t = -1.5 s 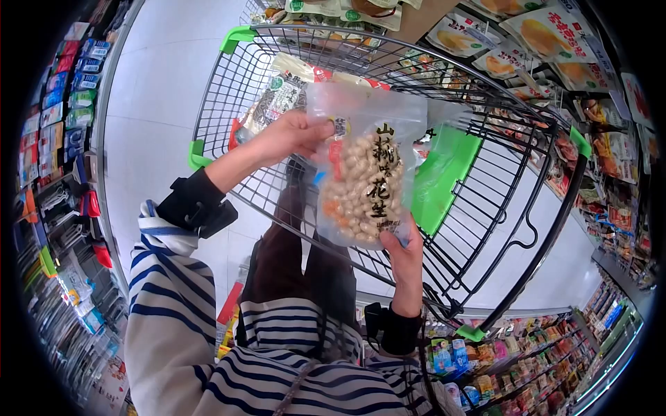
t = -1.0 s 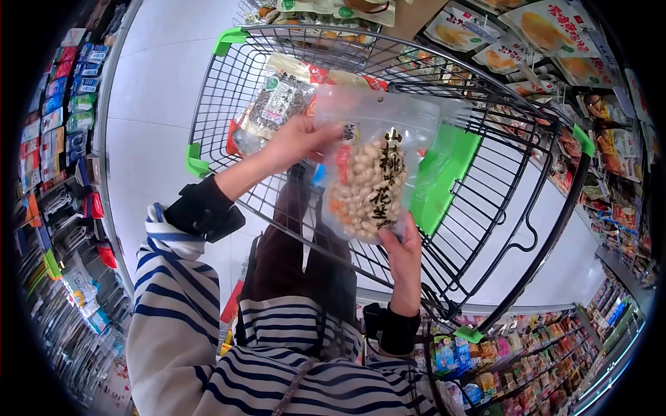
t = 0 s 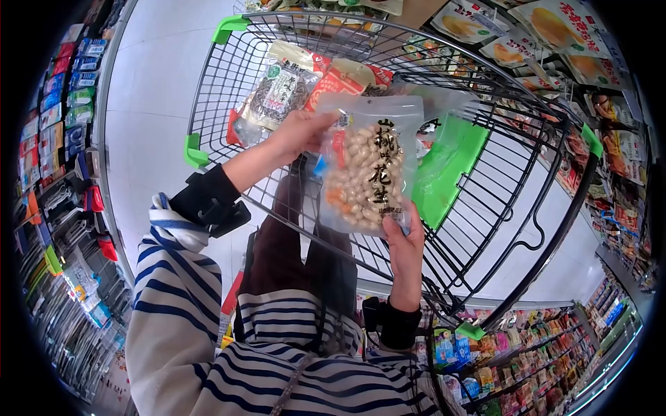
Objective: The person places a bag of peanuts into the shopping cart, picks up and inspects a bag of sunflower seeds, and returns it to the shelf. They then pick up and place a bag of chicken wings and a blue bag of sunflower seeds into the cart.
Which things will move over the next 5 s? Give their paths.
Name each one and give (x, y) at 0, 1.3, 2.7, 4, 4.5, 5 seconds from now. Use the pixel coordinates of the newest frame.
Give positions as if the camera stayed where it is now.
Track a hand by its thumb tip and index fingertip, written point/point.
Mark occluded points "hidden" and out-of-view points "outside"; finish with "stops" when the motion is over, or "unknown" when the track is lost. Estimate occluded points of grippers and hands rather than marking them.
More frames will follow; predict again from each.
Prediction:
clear bag of peanuts: (368, 166) (346, 154) (320, 108) (363, 156) (346, 159) (346, 159)
left hand: (335, 114)/(335, 128) (308, 107)/(305, 122) (299, 144)/(299, 119) (358, 152)/(361, 145) (346, 141)/(350, 134) (243, 116)/(257, 113)
right hand: (385, 219)/(394, 197) (364, 203)/(373, 183) (381, 194)/(386, 173) (405, 226)/(400, 216) (401, 228)/(397, 216) (351, 296)/(348, 273)

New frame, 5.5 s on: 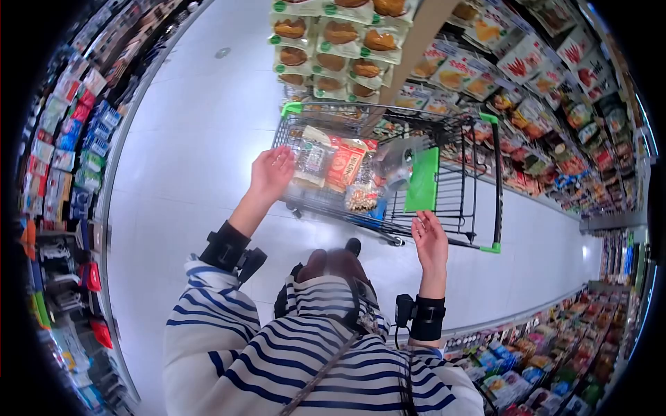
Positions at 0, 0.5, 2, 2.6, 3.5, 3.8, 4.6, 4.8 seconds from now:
left hand: (274, 149)/(282, 149) (362, 152)/(370, 150) (575, 260)/(574, 261) (577, 239)/(576, 240) (584, 225)/(583, 224) (590, 210)/(590, 209) (595, 204)/(595, 203) (597, 204)/(597, 203)
right hand: (434, 220)/(426, 212) (485, 274)/(480, 265) (550, 320)/(549, 316) (567, 298)/(566, 295) (587, 256)/(586, 254) (594, 240)/(593, 238) (599, 223)/(599, 221) (599, 222)/(599, 220)

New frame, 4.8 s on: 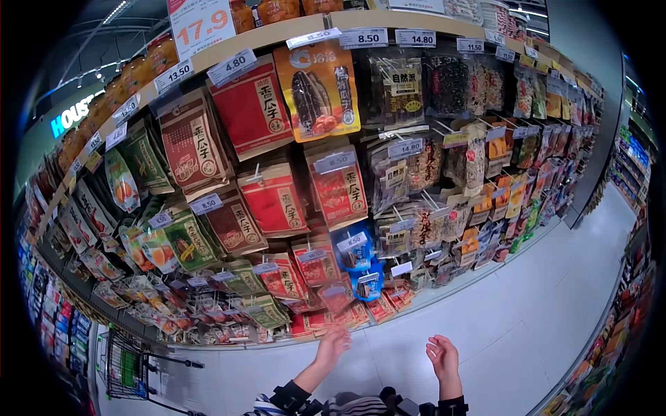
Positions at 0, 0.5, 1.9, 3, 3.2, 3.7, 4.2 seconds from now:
orange bag of caramel sunflower seeds: (317, 89) (317, 89) (317, 89) (335, 90) (335, 90) (354, 144) (385, 170)
left hand: (340, 334)/(344, 329) (344, 318)/(346, 314) (359, 248)/(362, 245) (355, 254)/(357, 252) (354, 253)/(356, 250) (354, 217)/(355, 212) (383, 223)/(371, 206)
right hand: (442, 341)/(437, 337) (422, 311)/(416, 310) (392, 108)/(388, 100) (370, 96)/(375, 101) (372, 94)/(376, 100) (397, 153)/(401, 156) (425, 190)/(426, 192)

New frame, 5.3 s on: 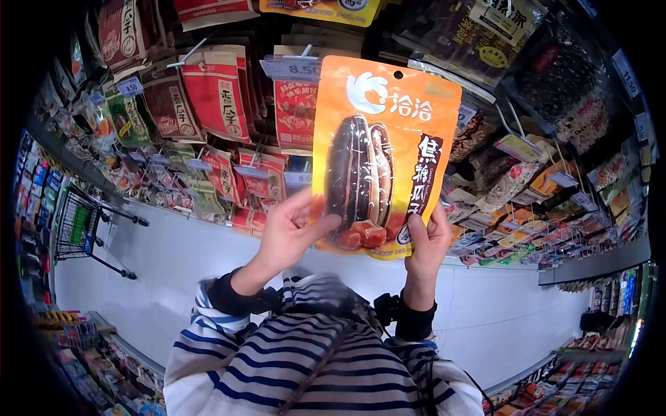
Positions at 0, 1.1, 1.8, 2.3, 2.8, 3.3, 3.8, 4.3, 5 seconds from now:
orange bag of caramel sunflower seeds: (381, 158) (382, 162) (385, 162) (383, 161) (383, 162) (385, 166) (379, 182) (393, 203) (308, 244)
left hand: (336, 221)/(338, 184) (335, 225)/(339, 188) (340, 222)/(341, 189) (335, 225)/(339, 189) (336, 226)/(341, 190) (338, 230)/(343, 192) (328, 227)/(339, 210) (345, 248)/(352, 239) (277, 274)/(286, 262)

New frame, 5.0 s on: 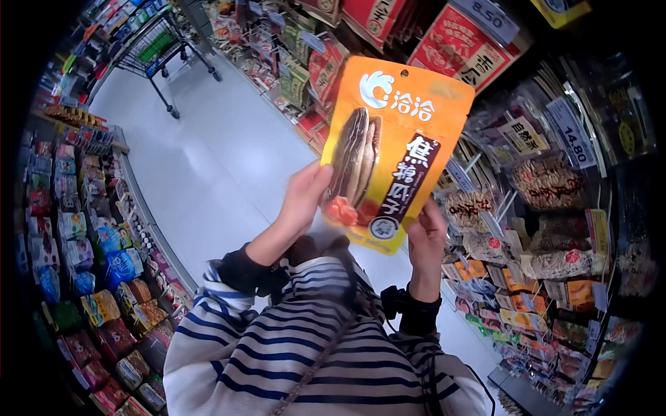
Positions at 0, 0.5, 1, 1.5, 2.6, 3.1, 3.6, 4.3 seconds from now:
orange bag of caramel sunflower seeds: (388, 154) (182, 157) (137, 169) (135, 170) (167, 181) stops
left hand: (329, 166)/(343, 164) (206, 181)/(211, 211) (151, 196)/(155, 225) (130, 188)/(138, 206) (138, 226)/(147, 216) stops
right hand: (408, 220)/(412, 188) (328, 181)/(315, 169) (221, 184)/(221, 172) (169, 183)/(176, 164) (190, 190)/(194, 175) (186, 192)/(186, 178) (187, 186)/(185, 173) (191, 191)/(188, 179)

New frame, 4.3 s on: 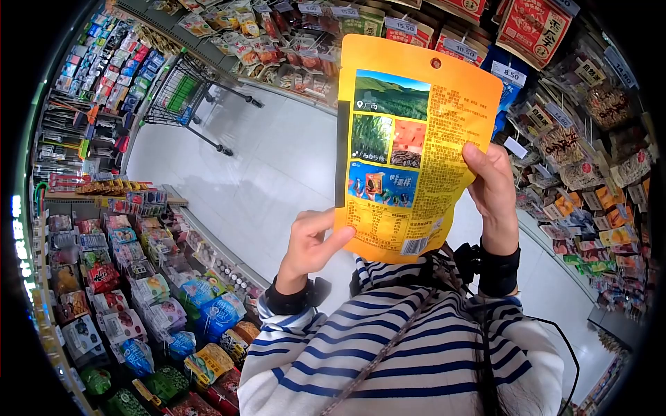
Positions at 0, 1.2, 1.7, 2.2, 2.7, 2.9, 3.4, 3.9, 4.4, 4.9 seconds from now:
orange bag of caramel sunflower seeds: (411, 150) (412, 147) (415, 152) (411, 156) (413, 159) (410, 158) (406, 140) (378, 122) (374, 125) (371, 124)
left hand: (350, 230)/(358, 215) (347, 231)/(353, 217) (348, 234)/(355, 222) (345, 239)/(353, 227) (346, 242)/(354, 228) (346, 240)/(354, 222) (370, 231)/(370, 191) (372, 210)/(367, 178) (369, 216)/(365, 177) (366, 218)/(364, 180)

